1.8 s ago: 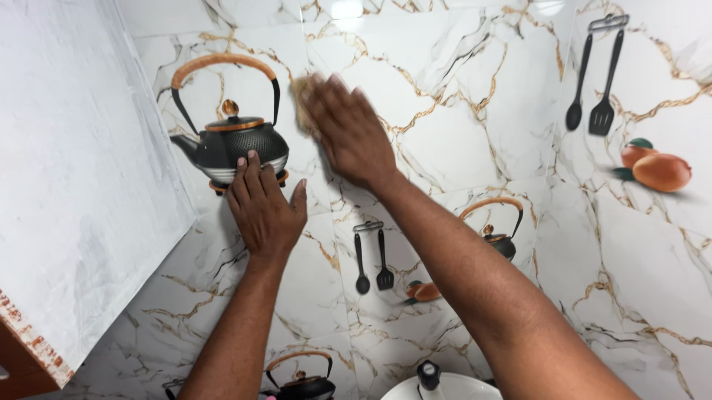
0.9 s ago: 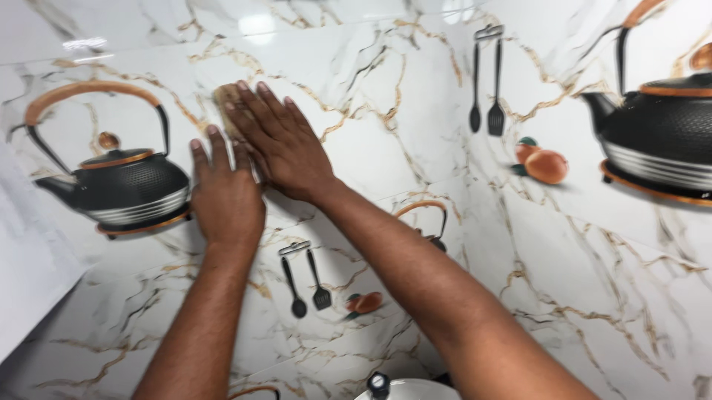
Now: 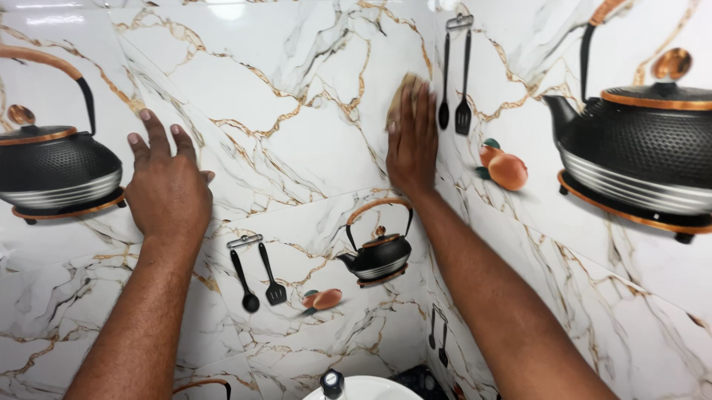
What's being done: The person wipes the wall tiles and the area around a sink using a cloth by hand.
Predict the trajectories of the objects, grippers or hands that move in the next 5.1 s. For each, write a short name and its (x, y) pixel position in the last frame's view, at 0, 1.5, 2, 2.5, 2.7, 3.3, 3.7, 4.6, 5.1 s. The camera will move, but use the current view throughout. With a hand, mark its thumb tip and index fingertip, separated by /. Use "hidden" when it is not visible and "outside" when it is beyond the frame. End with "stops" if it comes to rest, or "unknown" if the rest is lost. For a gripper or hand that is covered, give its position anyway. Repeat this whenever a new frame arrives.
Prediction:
tan cleaning cloth: (406, 104) (309, 346) (307, 342) (273, 349) (277, 340) (301, 366) (300, 346) (122, 317) (187, 234)
left hand: (208, 177)/(177, 133) (292, 333)/(294, 318) (266, 343)/(267, 305) (225, 327)/(239, 308) (229, 330)/(254, 322) (283, 332)/(281, 330) (288, 324)/(301, 325) (143, 304)/(109, 298) (217, 247)/(190, 216)
right hand: (396, 122)/(408, 87) (315, 330)/(320, 298) (311, 319)/(303, 302) (291, 327)/(285, 318) (299, 318)/(305, 290) (300, 351)/(308, 335) (299, 365)/(298, 341) (231, 260)/(227, 262) (231, 175)/(233, 146)

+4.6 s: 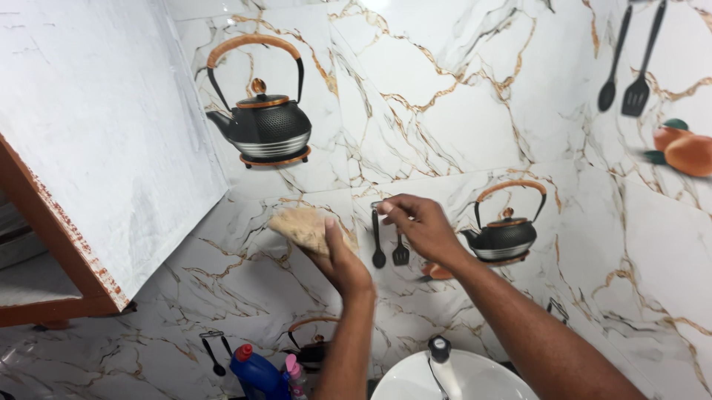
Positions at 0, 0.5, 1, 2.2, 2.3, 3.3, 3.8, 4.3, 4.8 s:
tan cleaning cloth: (309, 231) (350, 183) (250, 65) (240, 79) (248, 111) (313, 177) (338, 202) (215, 233) (343, 221)
left hand: (328, 223)/(299, 218) (369, 198)/(355, 169) (279, 84)/(248, 45) (274, 91)/(250, 58) (280, 121)/(256, 90) (214, 208)/(197, 221) (361, 218)/(351, 192) (226, 226)/(201, 220) (364, 233)/(356, 208)
right hand: (386, 207)/(379, 210) (395, 137)/(401, 112) (385, 144)/(392, 108) (367, 118)/(373, 90) (368, 122)/(373, 94) (355, 170)/(365, 138) (363, 171)/(370, 141) (361, 173)/(367, 143) (384, 183)/(376, 158)

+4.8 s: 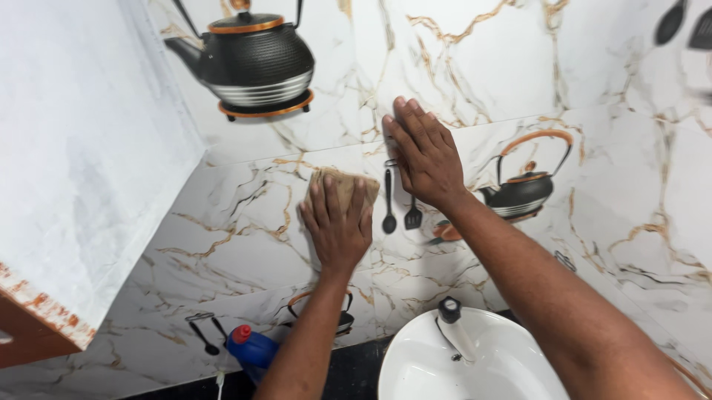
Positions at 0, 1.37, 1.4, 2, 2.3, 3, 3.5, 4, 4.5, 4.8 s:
tan cleaning cloth: (343, 193) (480, 124) (489, 125) (393, 187) (398, 153) (572, 134) (565, 160) (485, 204) (541, 219) (465, 246)
left hand: (368, 206)/(359, 178) (340, 192)/(342, 163) (343, 187)/(344, 157) (339, 165)/(353, 134) (345, 168)/(352, 137) (347, 175)/(350, 138) (371, 186)/(348, 147) (395, 199)/(360, 168) (387, 260)/(358, 213) (385, 254)/(362, 225)
right hand: (396, 147)/(388, 116) (442, 156)/(467, 118) (449, 152)/(478, 114) (367, 212)/(368, 183) (377, 181)/(376, 150) (541, 159)/(562, 125) (535, 179)/(562, 147) (463, 237)/(467, 205) (508, 223)/(540, 204) (430, 256)/(467, 238)

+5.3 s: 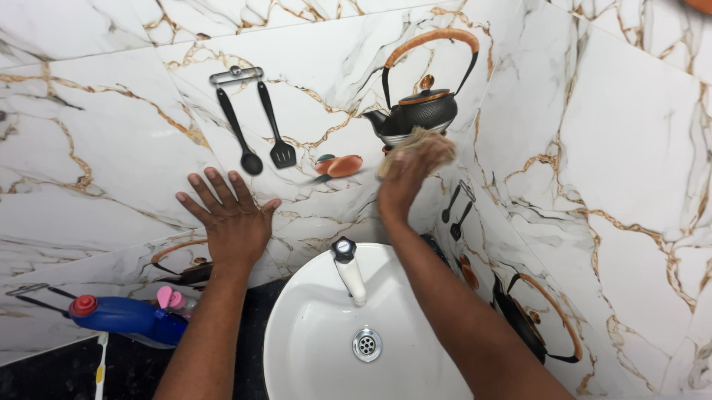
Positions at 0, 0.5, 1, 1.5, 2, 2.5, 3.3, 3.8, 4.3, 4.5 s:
tan cleaning cloth: (416, 153) (411, 185) (399, 152) (316, 204) (246, 88) (258, 216) (194, 226) (135, 146) (240, 248) (248, 268)
left hand: (278, 203)/(228, 175) (281, 204)/(235, 179) (294, 260)/(254, 226) (304, 283)/(273, 254) (302, 282)/(276, 255) (269, 281)/(267, 262) (200, 227)/(179, 229) (175, 161)/(131, 136) (245, 268)/(238, 238) (246, 266)/(243, 255)
right hand: (403, 153)/(434, 140) (409, 176)/(428, 187) (456, 121)/(399, 127) (356, 170)/(326, 191) (365, 46)/(260, 67) (327, 180)/(255, 189) (314, 204)/(316, 198) (296, 204)/(298, 195) (306, 222)/(305, 213) (323, 243)/(319, 231)

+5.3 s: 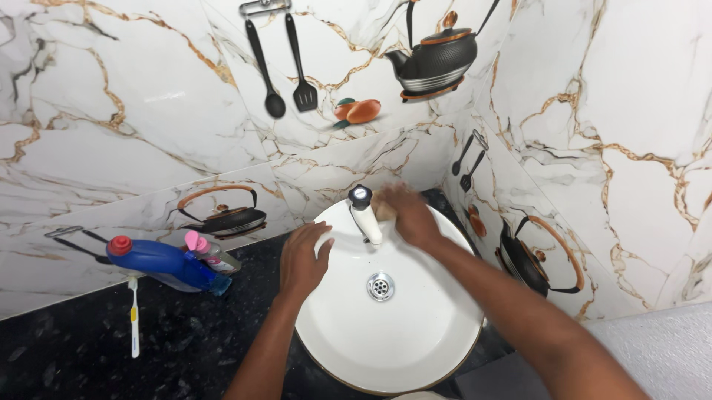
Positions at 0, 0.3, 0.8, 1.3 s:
tan cleaning cloth: (388, 204) (398, 221) (393, 201) (360, 194)
left hand: (330, 242)/(327, 230) (333, 250)/(327, 232) (343, 258)/(333, 234) (342, 258)/(331, 238)
right hand: (401, 209)/(380, 188) (413, 237)/(390, 225) (397, 226)/(379, 203) (362, 213)/(356, 200)

